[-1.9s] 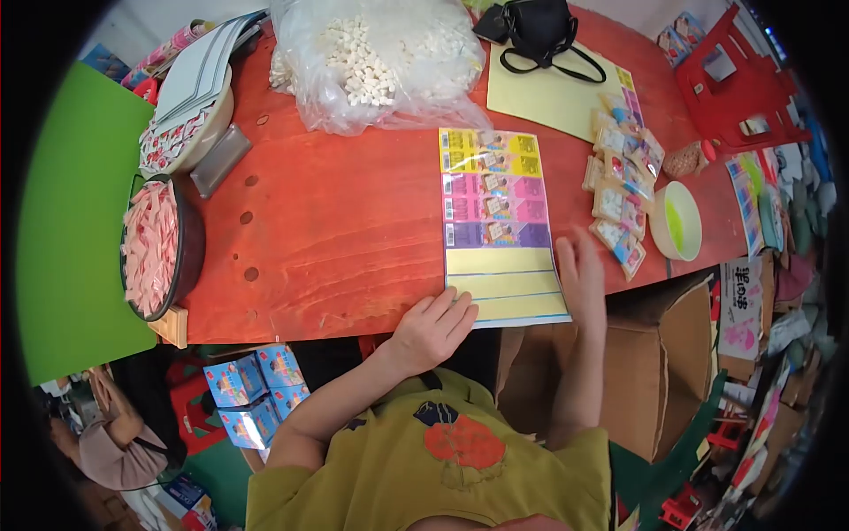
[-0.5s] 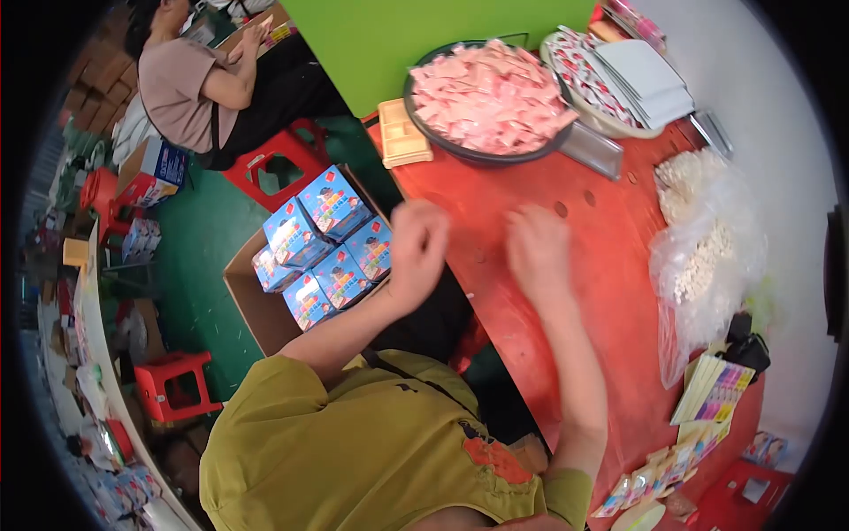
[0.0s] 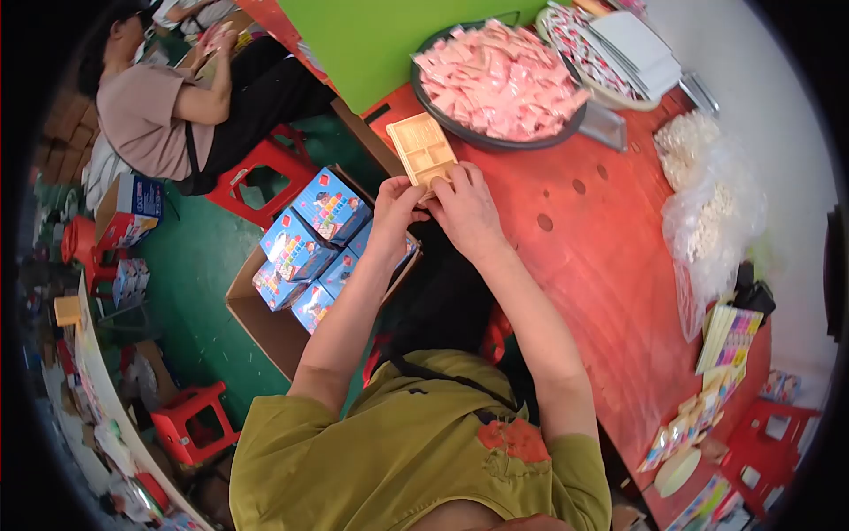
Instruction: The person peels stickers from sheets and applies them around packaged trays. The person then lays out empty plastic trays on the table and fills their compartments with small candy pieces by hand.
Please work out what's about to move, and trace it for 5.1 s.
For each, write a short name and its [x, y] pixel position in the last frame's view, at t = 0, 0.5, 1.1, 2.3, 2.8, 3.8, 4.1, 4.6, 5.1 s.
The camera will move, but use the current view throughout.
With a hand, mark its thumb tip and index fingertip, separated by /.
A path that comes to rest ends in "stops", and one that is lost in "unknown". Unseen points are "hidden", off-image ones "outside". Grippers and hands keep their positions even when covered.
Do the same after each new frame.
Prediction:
stack of beige plastic trays: [422, 150] [571, 288] [629, 353] [624, 363] [607, 332] [582, 301] [588, 317] [556, 270] [563, 282]
left hand: [423, 186]/[415, 182] [569, 338]/[580, 285] [614, 396]/[634, 343] [615, 400]/[628, 351] [607, 374]/[613, 327] [583, 347]/[589, 295] [582, 361]/[591, 303] [560, 318]/[563, 265] [558, 325]/[563, 267]
right hand: [437, 205]/[437, 182] [559, 348]/[570, 334] [623, 382]/[623, 381] [620, 389]/[619, 388] [625, 387]/[623, 396] [603, 346]/[607, 356] [592, 346]/[591, 345] [592, 321]/[593, 331] [566, 307]/[565, 309]

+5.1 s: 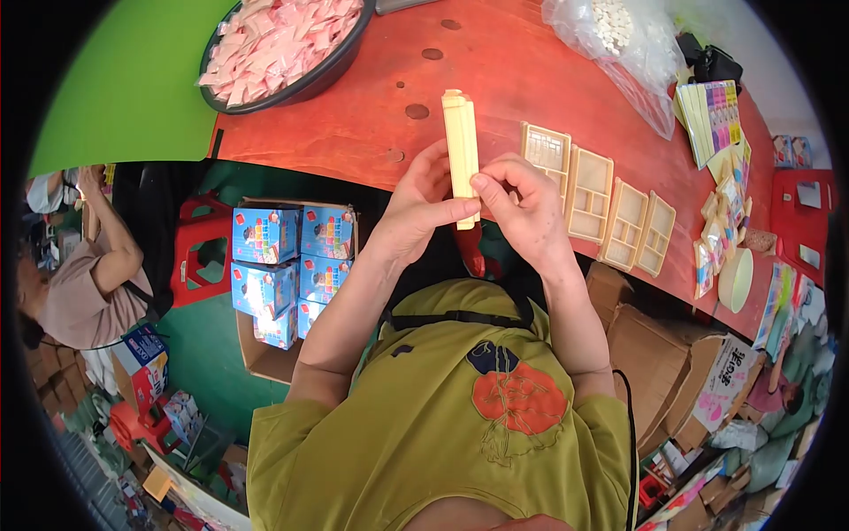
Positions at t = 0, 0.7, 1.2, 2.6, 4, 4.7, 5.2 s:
stack of beige plastic trays: [462, 157] [400, 139] [417, 74] [476, 59] [623, 112] [618, 110] [666, 141]
beige compartment tray: hidden hidden [502, 62] [514, 79] stops
left hand: [479, 207]/[456, 142] [423, 182]/[404, 129] [445, 110]/[423, 75] [493, 92]/[472, 62] [630, 150]/[592, 103] [622, 145]/[599, 109] [657, 171]/[641, 130]
right hand: [475, 182]/[478, 184] [445, 158]/[453, 165] [497, 62]/[499, 70] [537, 65]/[545, 70] [628, 130]/[619, 129] [644, 128]/[644, 135] [670, 156]/[663, 154]

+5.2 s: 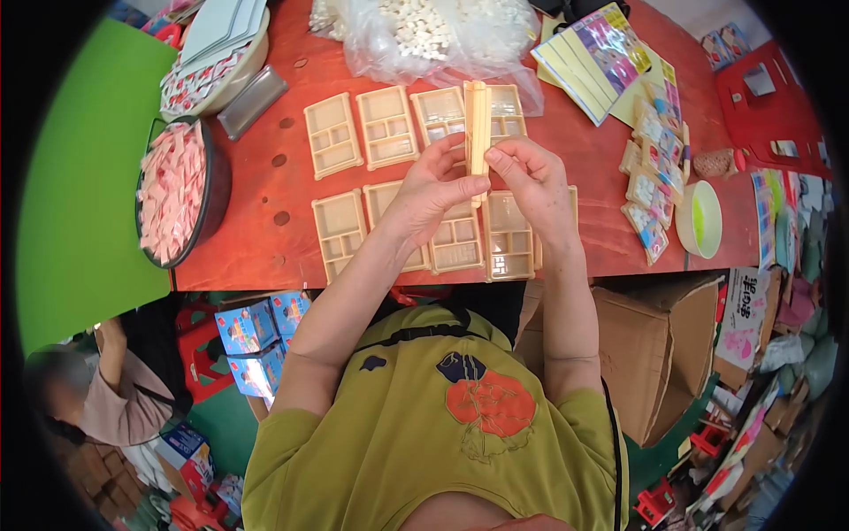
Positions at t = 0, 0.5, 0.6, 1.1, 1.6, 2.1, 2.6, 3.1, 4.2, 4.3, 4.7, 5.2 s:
stack of beige plastic trays: [476, 141] [473, 125] [466, 130] [306, 227] [189, 272] stops
handful of white candy pieces: hidden hidden hidden hidden hidden hidden [441, 13] [328, 100] [327, 127] stops
left hand: [484, 177]/[468, 135] [494, 148]/[475, 123] [484, 150]/[468, 128] [282, 245]/[309, 224] [188, 276]/[194, 278] [211, 285]/[205, 291] [319, 191]/[314, 177] [324, 180]/[322, 175] [323, 190]/[319, 184] [324, 190]/[319, 183] [325, 184]/[319, 175] [320, 186]/[316, 174]
right hand: [489, 155]/[484, 156] [565, 126]/[565, 133] [555, 122]/[560, 131] [537, 135]/[535, 134] [477, 131]/[479, 126] [424, 31]/[419, 19] [433, 16]/[433, 10] [315, 105]/[322, 96] [323, 86]/[324, 81] [324, 86]/[323, 81] [289, 138]/[287, 134] [410, 48]/[404, 32]

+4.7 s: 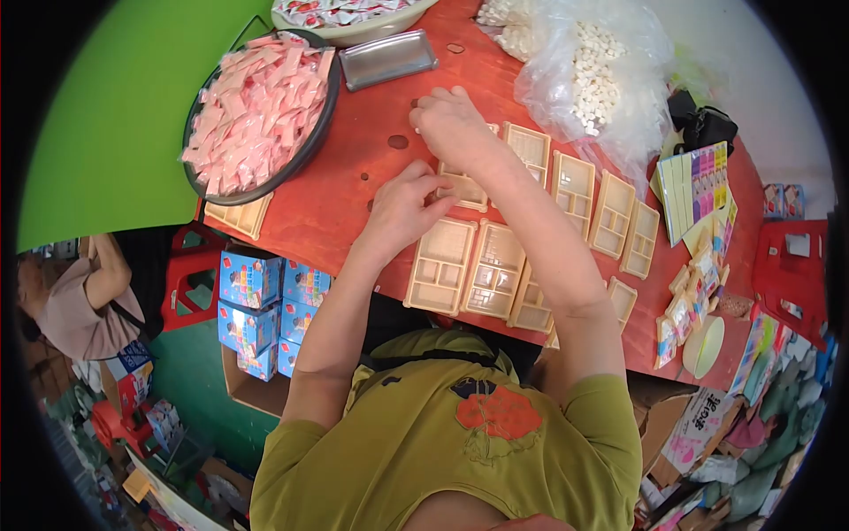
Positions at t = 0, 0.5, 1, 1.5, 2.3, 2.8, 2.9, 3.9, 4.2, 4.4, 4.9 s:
handful of white candy pieces: hidden hidden [583, 87] [526, 145] [522, 157] stops
left hand: [451, 200]/[446, 186] [446, 199]/[446, 184] [455, 193]/[451, 183] [514, 236]/[518, 225] [507, 230]/[513, 222] [509, 228]/[514, 217] [509, 213]/[513, 202] [513, 173]/[518, 162] [509, 214]/[511, 204] [510, 224]/[512, 213] [547, 257]/[555, 243]
right hand: [428, 128]/[426, 121] [585, 113]/[586, 94] [582, 91]/[578, 79] [526, 151]/[528, 135] [513, 139]/[518, 134] [538, 145]/[538, 139] [548, 161]/[550, 154] [539, 135]/[540, 131] [543, 159]/[544, 152] [588, 107]/[588, 101] [589, 97]/[592, 89]

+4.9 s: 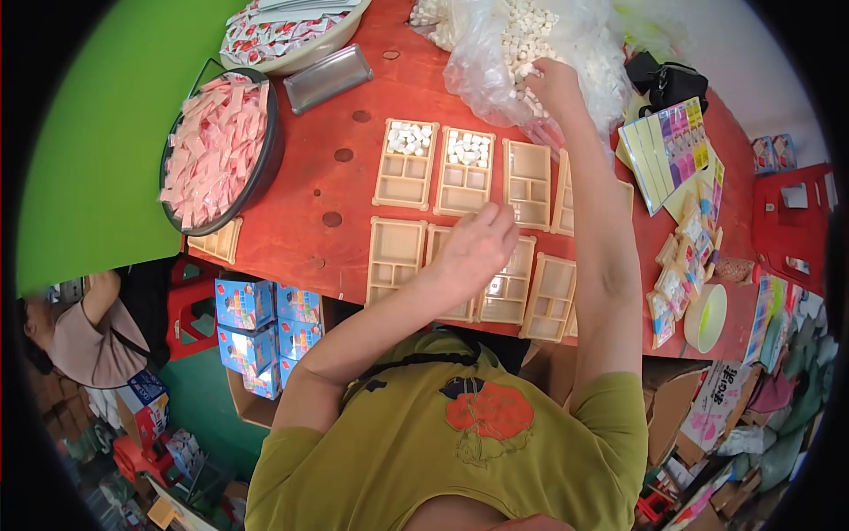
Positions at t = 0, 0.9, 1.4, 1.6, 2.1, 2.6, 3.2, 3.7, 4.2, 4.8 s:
handful of white candy pieces: [533, 74] [522, 165] stops
handful of white candy pieces: hidden hidden hidden hidden hidden hidden [561, 72] [594, 175] [586, 181] [586, 181]
left hand: [499, 244]/[505, 228] [505, 238]/[508, 232] [505, 239]/[509, 231] [504, 239]/[508, 233] [504, 239]/[506, 235] [504, 238]/[507, 233] [503, 236]/[508, 228] [561, 250]/[567, 242] [559, 246]/[562, 241] [562, 243]/[564, 235]
right hand: [530, 74]/[533, 66] [534, 163]/[535, 153] [536, 92]/[530, 86] [539, 88]/[533, 80] [540, 166]/[534, 149] [541, 93]/[539, 84] [551, 70]/[553, 65] [591, 175]/[592, 165] [592, 175]/[592, 168] [532, 138]/[534, 135]

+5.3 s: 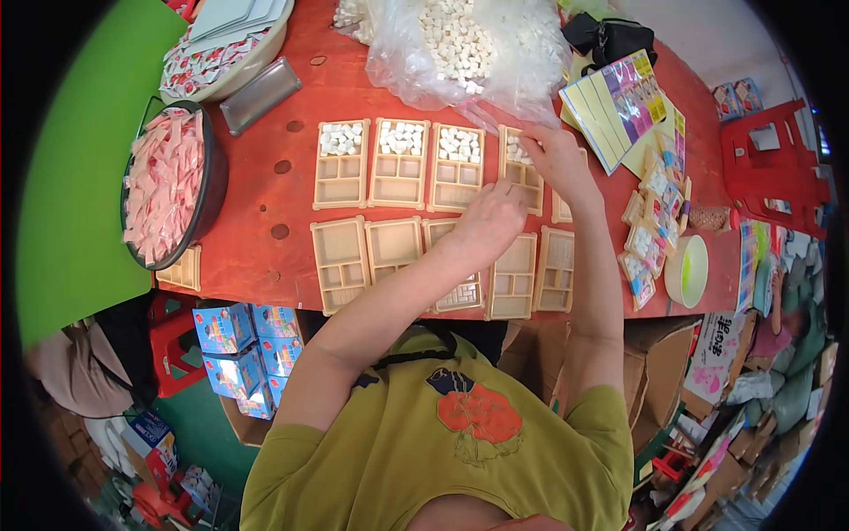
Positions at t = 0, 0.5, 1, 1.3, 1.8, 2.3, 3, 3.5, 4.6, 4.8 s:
handful of white candy pieces: hidden hidden [470, 46] [579, 112] [581, 168] stops
left hand: [512, 220]/[514, 213] [521, 221]/[519, 208] [510, 220]/[512, 212] [511, 220]/[514, 215] [509, 219]/[513, 215] [508, 219]/[512, 215] [507, 220]/[511, 214] [510, 220]/[512, 212] [478, 260]/[489, 233] [470, 273]/[481, 245]
right hand: [518, 137]/[519, 131] [457, 59]/[453, 59] [468, 52]/[465, 42] [565, 116]/[563, 107] [579, 165]/[576, 152] [575, 133]/[581, 140] [533, 137]/[535, 133] [501, 128]/[502, 122] [459, 58]/[457, 56] [463, 56]/[462, 54]

